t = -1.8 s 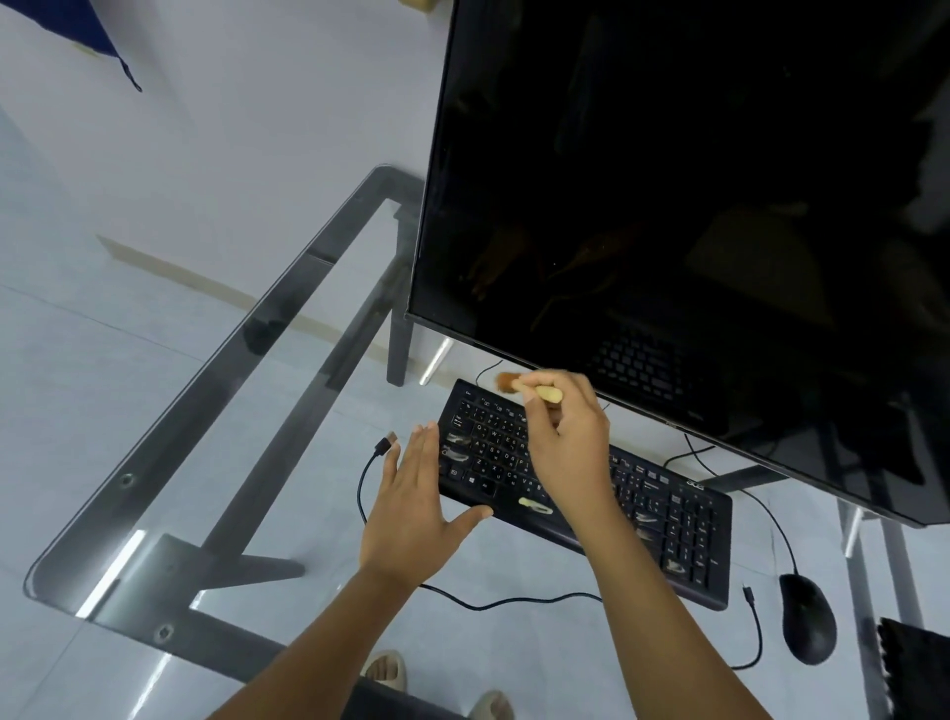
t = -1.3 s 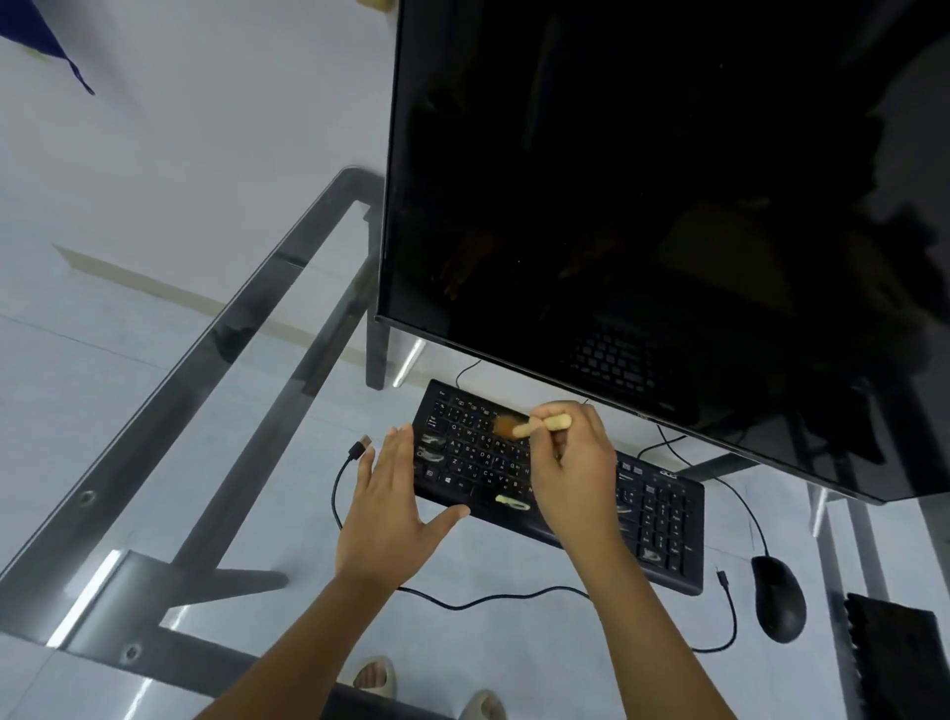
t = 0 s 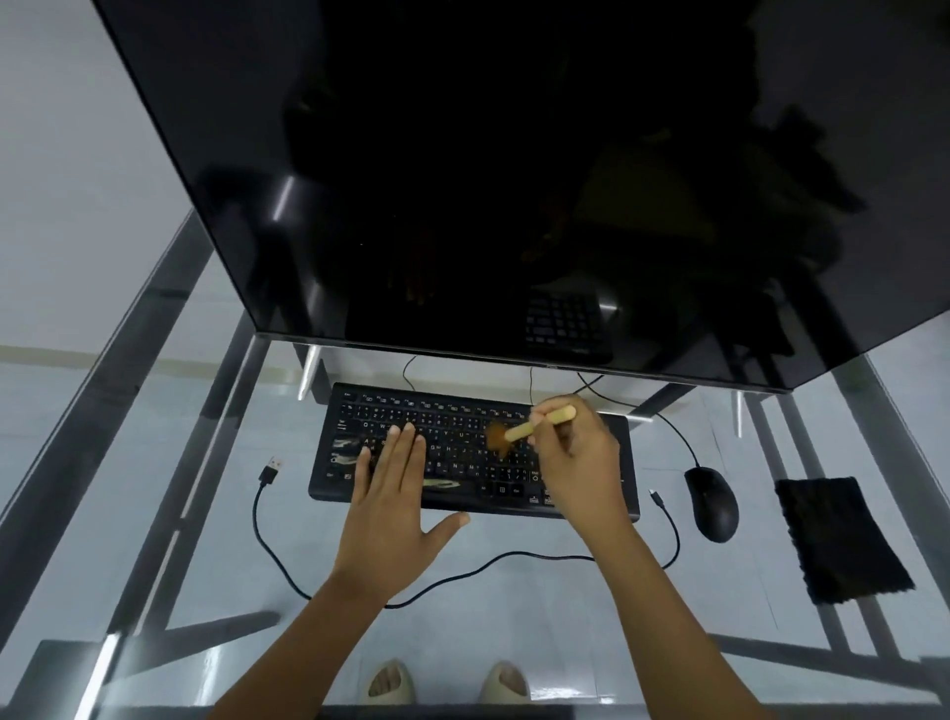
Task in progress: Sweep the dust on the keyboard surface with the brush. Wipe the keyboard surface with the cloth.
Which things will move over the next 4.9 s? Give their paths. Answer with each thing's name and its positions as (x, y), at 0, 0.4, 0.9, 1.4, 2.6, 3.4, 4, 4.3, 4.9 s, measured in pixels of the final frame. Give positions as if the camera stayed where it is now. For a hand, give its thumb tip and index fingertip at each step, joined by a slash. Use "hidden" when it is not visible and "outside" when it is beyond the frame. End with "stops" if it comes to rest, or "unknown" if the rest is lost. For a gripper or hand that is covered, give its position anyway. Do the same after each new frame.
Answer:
yellow-handled dusting brush: (530, 428) (529, 426) (696, 463) (786, 510) (774, 541) stops
black cleaning cloth: (840, 539) (840, 539) (840, 539) (840, 539) (838, 533) (460, 418) (447, 434) (400, 459) (418, 440)
left hand: (467, 508)/(418, 441) (467, 515)/(417, 447) (538, 499)/(491, 428) (751, 493)/(708, 427) (865, 493)/(864, 488) (346, 412)/(336, 394) (331, 402)/(340, 379) (332, 413)/(337, 388) (326, 416)/(337, 383)
right hand: (540, 418)/(532, 418) (548, 417)/(538, 412) (710, 478)/(719, 486) (803, 528)/(816, 540) (876, 502)/(871, 469) (463, 431)/(466, 394) (453, 468)/(438, 425) (395, 494)/(385, 454) (410, 444)/(401, 417)

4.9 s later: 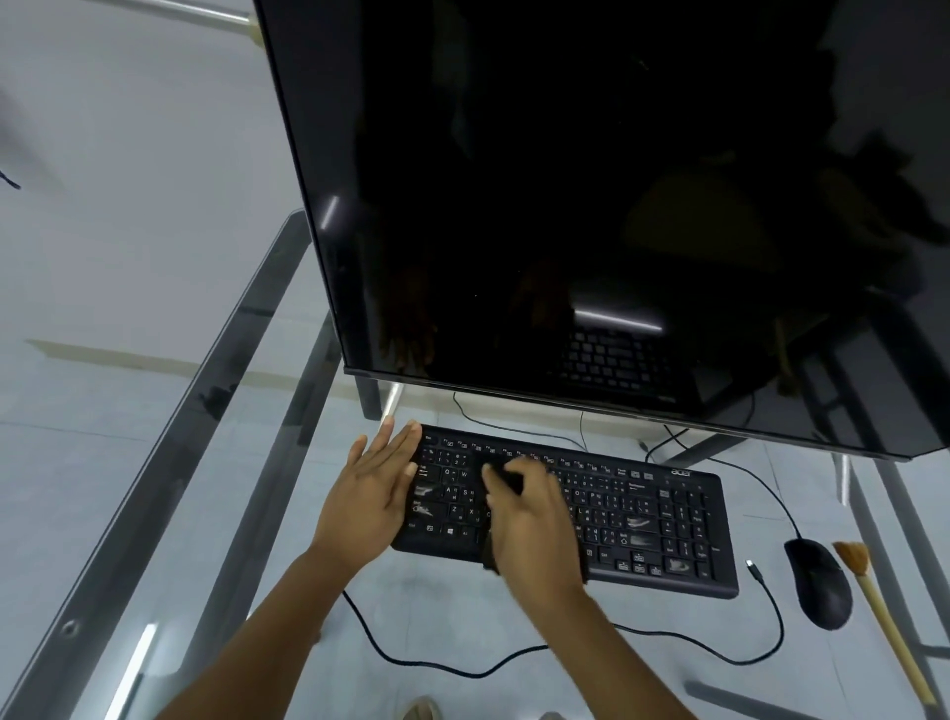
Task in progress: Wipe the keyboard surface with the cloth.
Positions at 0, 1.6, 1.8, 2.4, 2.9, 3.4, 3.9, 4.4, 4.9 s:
black cleaning cloth: (497, 487) hidden hidden (471, 561) (485, 541) (467, 459) (439, 479) (427, 528) (464, 544)

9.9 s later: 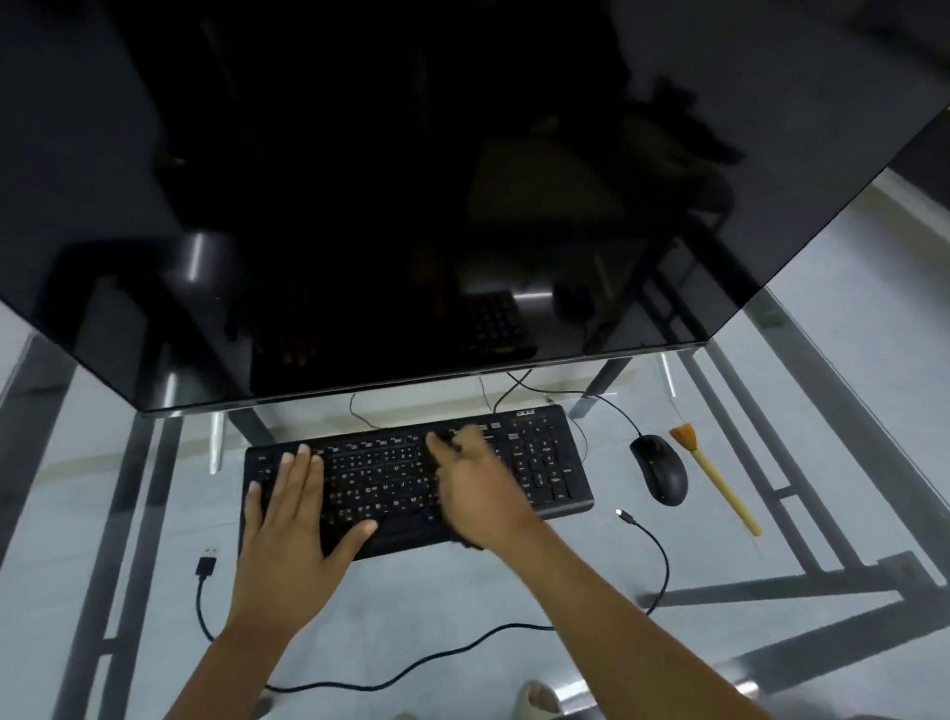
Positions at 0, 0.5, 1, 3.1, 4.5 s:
black cleaning cloth: (444, 482) (409, 467) (311, 452) (307, 457) (330, 555)
left hand: (372, 518)/(320, 459) (336, 537)/(270, 458) (321, 550)/(246, 456) (259, 515)/(235, 466) (292, 512)/(266, 469)
right hand: (450, 467)/(439, 429) (405, 452)/(406, 432) (308, 482)/(300, 448) (323, 449)/(312, 417) (294, 558)/(336, 548)

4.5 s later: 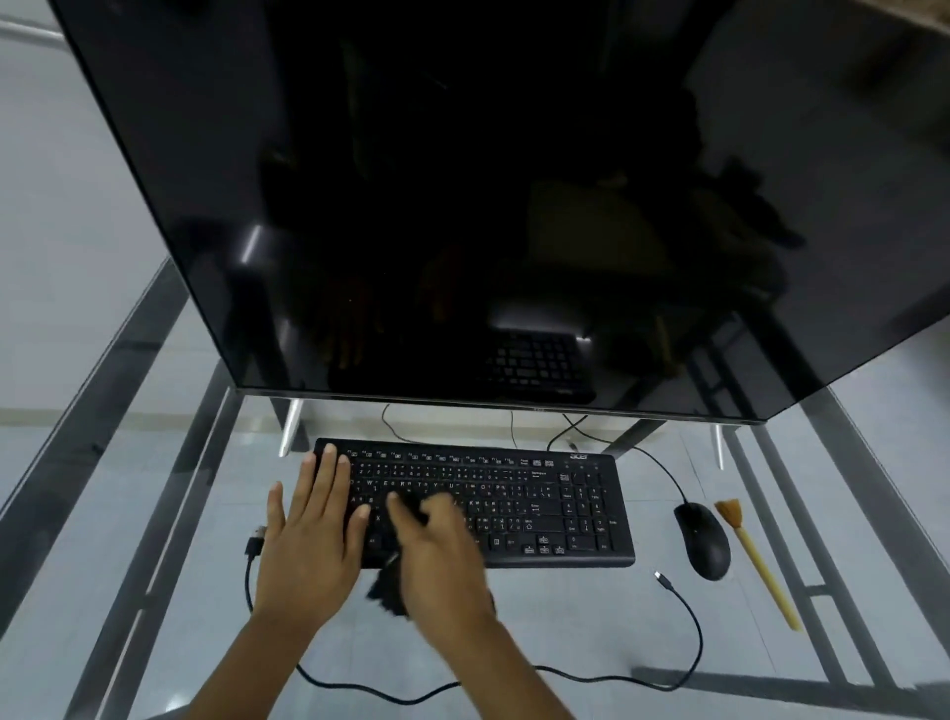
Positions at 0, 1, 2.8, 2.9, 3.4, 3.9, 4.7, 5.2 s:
black cleaning cloth: (393, 557) (530, 500) (582, 507) (510, 528) (434, 512) (380, 553) (366, 467) (381, 556)
left hand: (359, 507)/(339, 461) (433, 513)/(411, 458) (385, 512)/(355, 456) (353, 518)/(324, 466) (318, 524)/(313, 478) (312, 527)/(314, 482) (293, 533)/(298, 479) (300, 538)/(305, 485)
right hand: (364, 553)/(398, 551) (528, 478)/(530, 467) (585, 492)/(585, 486) (506, 501)/(517, 506) (444, 457)/(446, 485) (359, 487)/(380, 504) (380, 485)/(370, 458) (348, 516)/(383, 519)

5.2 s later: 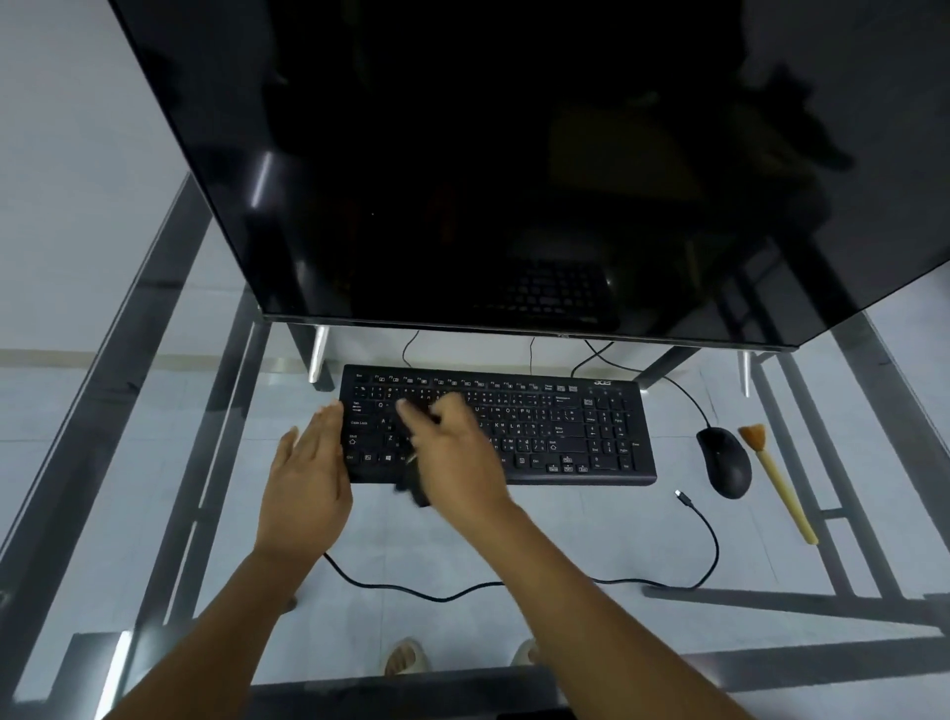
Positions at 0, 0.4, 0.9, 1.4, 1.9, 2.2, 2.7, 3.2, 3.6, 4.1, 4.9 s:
black cleaning cloth: (413, 468) (478, 426) (546, 447) (633, 416) (602, 402) (590, 446) (564, 462) (483, 460) (466, 433) (400, 431) (429, 466)
left hand: (334, 453)/(335, 407) (447, 407)/(445, 371) (496, 410)/(488, 375) (502, 422)/(496, 379) (505, 423)/(499, 380) (505, 423)/(498, 382) (418, 438)/(381, 385) (405, 472)/(350, 380) (390, 469)/(345, 382) (392, 469)/(340, 381) (395, 479)/(335, 380)
right hand: (379, 431)/(412, 435) (487, 435)/(489, 397) (528, 448)/(544, 444) (646, 423)/(651, 400) (625, 404)/(613, 367) (611, 453)/(600, 405) (574, 467)/(580, 429) (471, 454)/(479, 435) (464, 413)/(440, 396) (383, 425)/(380, 411) (441, 472)/(395, 450)

